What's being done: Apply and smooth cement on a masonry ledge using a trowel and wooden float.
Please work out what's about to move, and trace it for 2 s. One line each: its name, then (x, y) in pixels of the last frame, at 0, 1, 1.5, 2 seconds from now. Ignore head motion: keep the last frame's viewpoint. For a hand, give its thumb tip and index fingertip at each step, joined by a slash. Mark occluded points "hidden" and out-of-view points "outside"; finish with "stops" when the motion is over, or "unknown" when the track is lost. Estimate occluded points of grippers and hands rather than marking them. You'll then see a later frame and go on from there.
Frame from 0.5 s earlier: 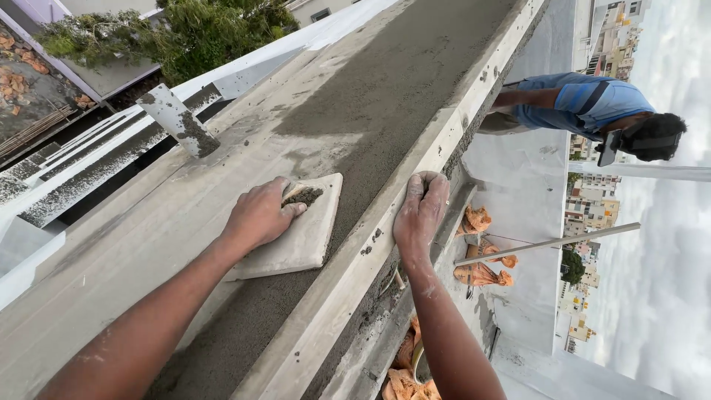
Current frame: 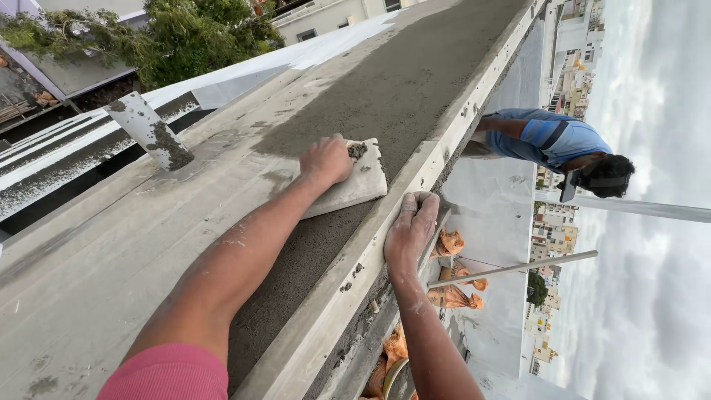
wooden plastering float: (344, 180) (233, 287) (363, 176) (254, 281)
left hand: (339, 157)/(335, 145) (245, 273)/(235, 243) (375, 161)/(358, 144) (252, 270)/(233, 228)
right hand: (410, 194)/(411, 202) (412, 192)/(412, 202) (415, 190)/(416, 195) (410, 172)/(418, 169)

